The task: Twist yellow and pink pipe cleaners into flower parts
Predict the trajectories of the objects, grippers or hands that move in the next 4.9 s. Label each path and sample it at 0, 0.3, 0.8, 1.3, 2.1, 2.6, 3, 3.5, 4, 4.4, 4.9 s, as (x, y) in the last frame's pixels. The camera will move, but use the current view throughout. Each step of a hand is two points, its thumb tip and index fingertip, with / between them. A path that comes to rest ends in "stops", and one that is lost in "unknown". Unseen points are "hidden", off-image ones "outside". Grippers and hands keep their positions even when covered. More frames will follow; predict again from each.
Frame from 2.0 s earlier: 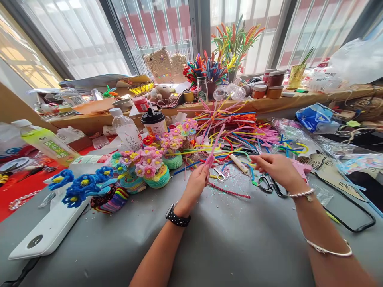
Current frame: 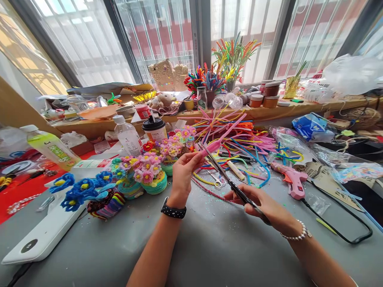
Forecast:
bunch of pink pipe cleaners: (213, 147) (216, 158) (216, 158) (217, 158) (218, 158) (221, 161) (221, 161) (224, 161) (222, 161) stops
large black-handled scissors: (233, 187) (226, 188) (222, 192) (219, 191) (223, 197) (224, 198) (224, 198) (225, 197) (225, 198) (225, 196) (226, 200)
left hand: (203, 155)/(200, 154) (205, 163)/(202, 164) (205, 163)/(202, 165) (206, 163)/(204, 165) (204, 165)/(206, 172) (208, 167)/(208, 177) stops
right hand: (242, 209)/(229, 198) (234, 209)/(227, 207) (241, 223)/(227, 213) (234, 214)/(227, 213) (224, 216)/(230, 216) (226, 221)/(230, 217) (227, 224)/(229, 218) (228, 226)/(230, 219) (230, 223)/(232, 220) (226, 223)/(230, 217) (229, 226)/(231, 221)

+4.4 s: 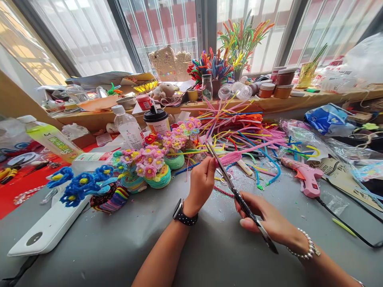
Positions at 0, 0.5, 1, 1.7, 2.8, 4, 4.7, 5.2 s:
bunch of pink pipe cleaners: (230, 158) (231, 159) (222, 151) (223, 150) (229, 156) (228, 169) stops
large black-handled scissors: (239, 197) (239, 200) (238, 197) (238, 195) (239, 197) (247, 184) (243, 195) (243, 193)
left hand: (215, 161)/(213, 174) (215, 163)/(215, 175) (206, 159)/(207, 172) (208, 159)/(209, 171) (213, 162)/(213, 173) (216, 161)/(214, 174) (224, 169)/(226, 167) (240, 191)/(229, 180)
right hand: (236, 223)/(239, 215) (237, 225)/(240, 219) (250, 227)/(240, 217) (240, 217)/(244, 215) (238, 222)/(242, 217) (243, 200)/(254, 207) (248, 201)/(248, 196) (243, 195)/(238, 191)

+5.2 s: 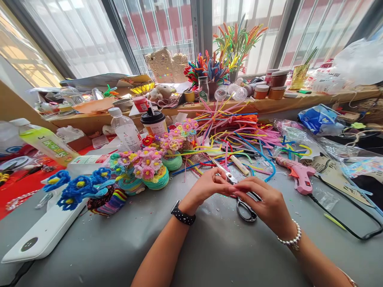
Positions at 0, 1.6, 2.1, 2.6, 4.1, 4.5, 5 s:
large black-handled scissors: (241, 199) (241, 199) (241, 199) (241, 199) (241, 199) (241, 195) (259, 185)
blue plastic packet: (319, 119) hidden (277, 133) hidden (278, 137) stops
left hand: (236, 190)/(226, 179) (228, 178)/(225, 171) (226, 179)/(224, 173) (224, 179)/(223, 174) (212, 174)/(213, 167) (218, 177)/(218, 170) (224, 177)/(221, 177)

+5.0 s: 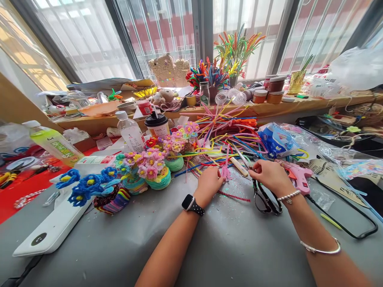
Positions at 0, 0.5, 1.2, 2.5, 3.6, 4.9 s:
bunch of pink pipe cleaners: (225, 171) (228, 165) (224, 167) (229, 174) (224, 171) (211, 169)
large black-handled scissors: (258, 186) (266, 189) (264, 183) stops
left hand: (224, 178)/(221, 178) (221, 168)/(218, 172) (227, 173)/(228, 170) (234, 177)/(234, 176) (229, 174)/(228, 174) (214, 162)/(214, 165)
right hand: (251, 171)/(254, 172) (252, 167)/(255, 161) (229, 176)/(229, 180) (237, 164)/(237, 175) (284, 128)/(283, 130) (229, 169)/(230, 174)

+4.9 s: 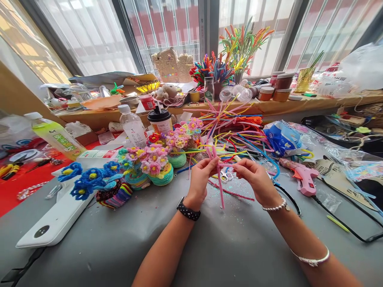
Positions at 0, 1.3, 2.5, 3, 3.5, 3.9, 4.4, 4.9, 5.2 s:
bunch of pink pipe cleaners: (216, 166) (227, 166) (231, 167) (232, 165) (231, 167) (233, 166) (240, 159) (245, 156) (240, 160)
left hand: (219, 159)/(219, 162) (228, 166)/(227, 165) (233, 169)/(229, 171) (231, 168)/(231, 168) (233, 170)/(232, 170) (233, 170)/(233, 171) (227, 163)/(228, 164) (235, 170)/(235, 175) (228, 165)/(229, 168)
right hand: (234, 166)/(235, 171) (228, 174)/(229, 179) (231, 171)/(229, 176) (232, 169)/(227, 175) (229, 169)/(228, 178) (230, 168)/(230, 178) (241, 161)/(234, 167) (245, 158)/(238, 160) (239, 161)/(234, 166)

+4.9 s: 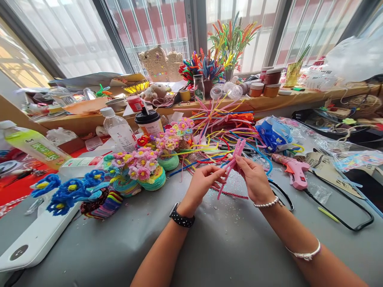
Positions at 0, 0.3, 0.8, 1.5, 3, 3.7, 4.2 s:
bunch of pink pipe cleaners: (236, 155) (232, 159) (220, 172) (227, 164) (228, 169) (226, 170) (224, 179)
left hand: (226, 170)/(227, 175) (219, 166)/(221, 168) (221, 170)/(220, 172) (218, 165)/(217, 165) (217, 162)/(216, 165) (221, 167)/(218, 166) (226, 173)/(225, 176)
right hand: (236, 157)/(230, 160) (231, 161)/(226, 166) (219, 177)/(220, 187) (224, 167)/(222, 176) (228, 171)/(233, 183) (225, 173)/(229, 185) (227, 169)/(225, 174)

